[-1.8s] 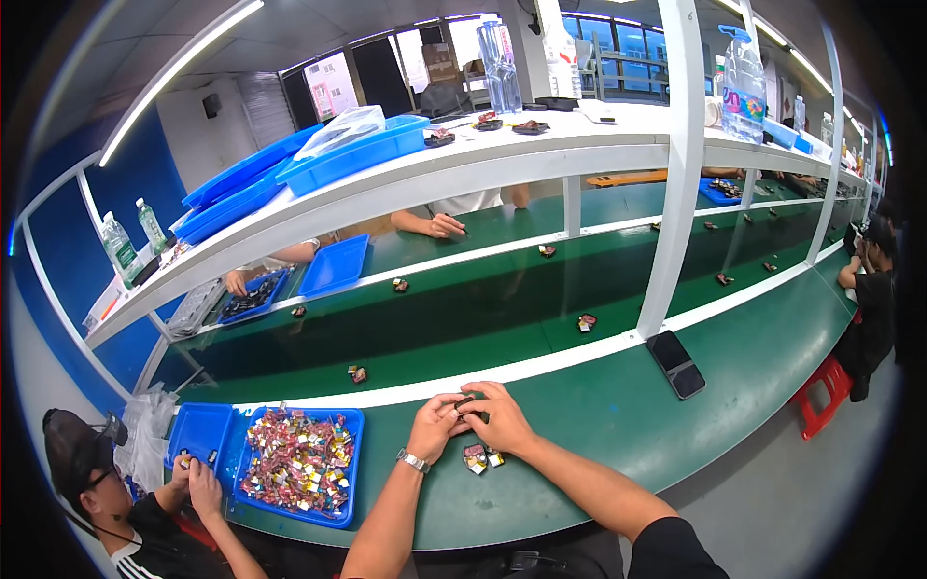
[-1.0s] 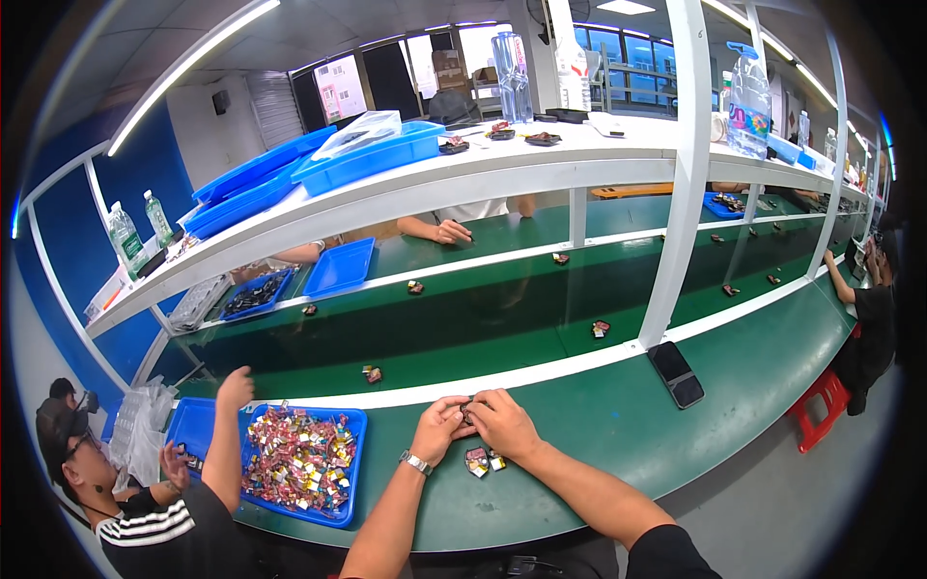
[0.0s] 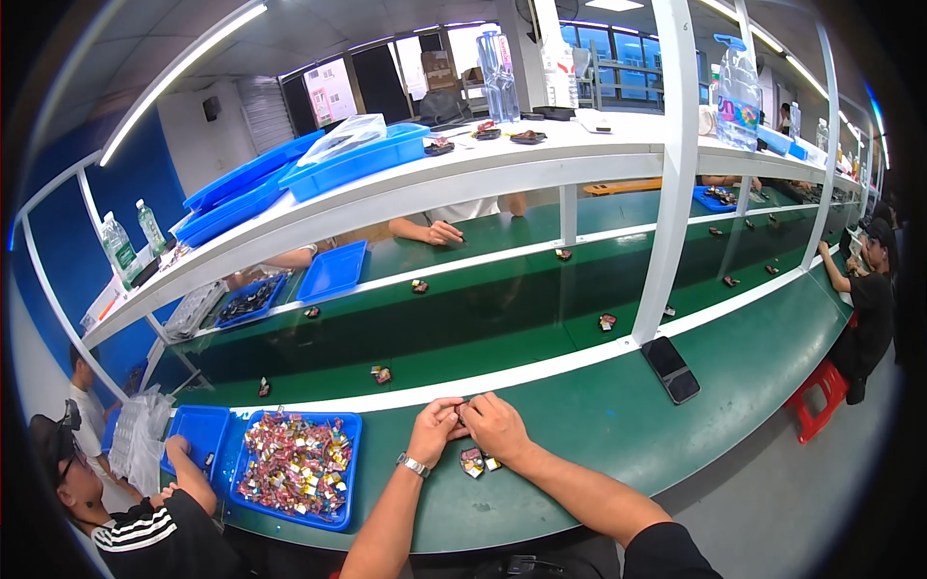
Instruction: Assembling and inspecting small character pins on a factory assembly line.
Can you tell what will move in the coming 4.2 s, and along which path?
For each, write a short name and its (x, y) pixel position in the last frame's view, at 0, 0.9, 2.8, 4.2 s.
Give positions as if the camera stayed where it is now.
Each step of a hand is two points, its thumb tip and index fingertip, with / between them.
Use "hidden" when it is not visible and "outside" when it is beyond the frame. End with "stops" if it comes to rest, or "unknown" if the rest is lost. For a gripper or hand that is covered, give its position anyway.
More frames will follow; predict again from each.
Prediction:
small black shell with red circuit board: (461, 415) (468, 414) (559, 365) (559, 365)
small black shell with red circuit board: (381, 375) (381, 375) (381, 375) (443, 430)
left hand: (456, 414)/(460, 402) (457, 413)/(460, 401) outside (447, 408)/(456, 396)
right hand: (467, 417)/(468, 413) (468, 418)/(466, 409) (531, 417)/(527, 405) (472, 414)/(462, 396)

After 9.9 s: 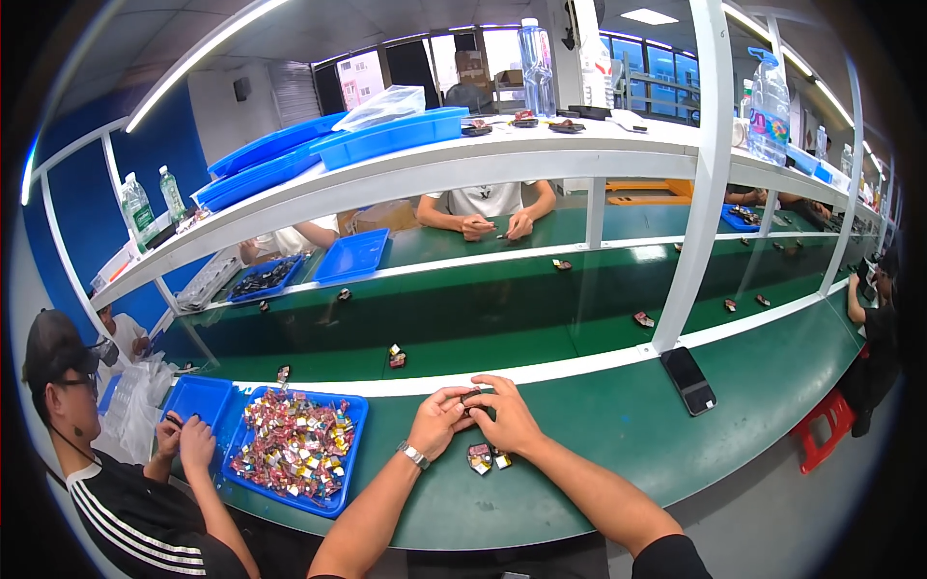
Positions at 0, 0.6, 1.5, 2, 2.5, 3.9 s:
small black shell with red circuit board: (469, 401) (470, 404) (477, 409) (478, 406) (513, 349) (588, 337)
small black shell with red circuit board: (397, 358) (397, 358) (397, 358) (397, 358) (397, 358) (446, 425)
left hand: (465, 404)/(468, 390) (465, 405)/(471, 391) (467, 408)/(470, 394) (457, 403)/(460, 389) (431, 385)/(431, 377) (476, 415)/(483, 392)
right hand: (475, 414)/(468, 406) (480, 410)/(477, 402) (481, 415)/(475, 406) (472, 417)/(469, 401) (517, 352)/(526, 330) (482, 409)/(487, 398)

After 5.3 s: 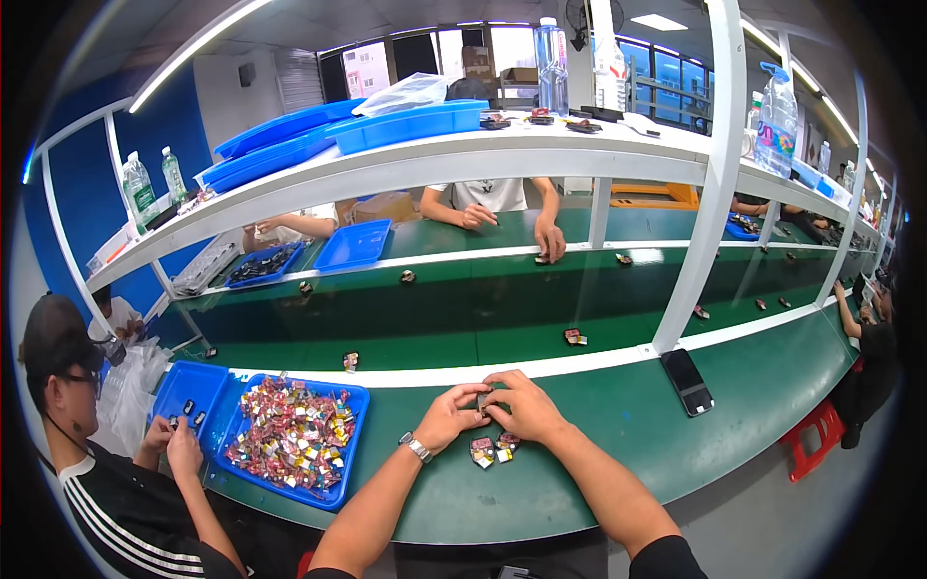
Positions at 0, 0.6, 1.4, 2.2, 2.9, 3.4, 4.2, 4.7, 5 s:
small black shell with red circuit board: (482, 404) (483, 403) (483, 402) (481, 399) (479, 400) (476, 400) (476, 404) (476, 398) (503, 358)
left hand: (478, 415)/(487, 390) (477, 409)/(483, 389) (473, 405)/(481, 390) (472, 402)/(478, 388) (469, 400)/(473, 386) (468, 401)/(474, 387) (469, 402)/(474, 388) (464, 401)/(467, 386) (448, 385)/(448, 370)
right hand: (491, 411)/(488, 404) (490, 411)/(489, 407) (483, 411)/(480, 403) (485, 408)/(480, 400) (484, 403)/(484, 394) (482, 406)/(479, 397) (483, 406)/(477, 398) (470, 414)/(473, 396) (498, 364)/(501, 349)

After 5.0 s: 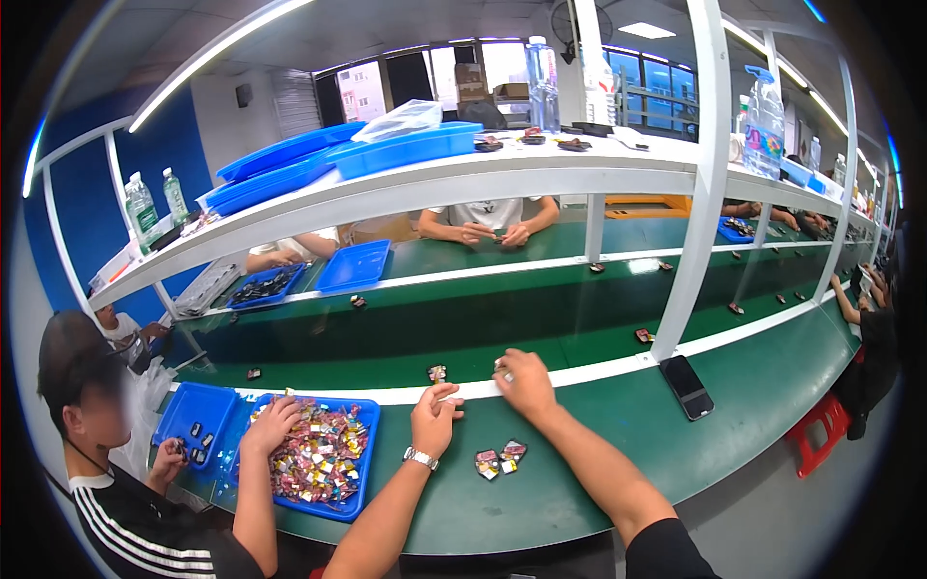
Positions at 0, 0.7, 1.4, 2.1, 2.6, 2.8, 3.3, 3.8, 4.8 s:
small black shell with red circuit board: (505, 372) (555, 355) stops
small black shell with red circuit board: (437, 373) (448, 371) (484, 417) (487, 411) (490, 415) (491, 416) (489, 413) (489, 412) (486, 404)
left hand: (453, 401)/(452, 386) (431, 389)/(428, 390) (473, 409)/(481, 396) (477, 419)/(483, 402) (480, 422)/(483, 406) (479, 419)/(482, 406) (473, 414)/(478, 404) (472, 415)/(478, 404) (467, 415)/(470, 405)
right hand: (500, 378)/(503, 364) (450, 381)/(467, 355) (494, 419)/(495, 409) (494, 423)/(491, 418) (491, 427)/(488, 423) (491, 425)/(490, 421) (484, 424)/(481, 417) stops

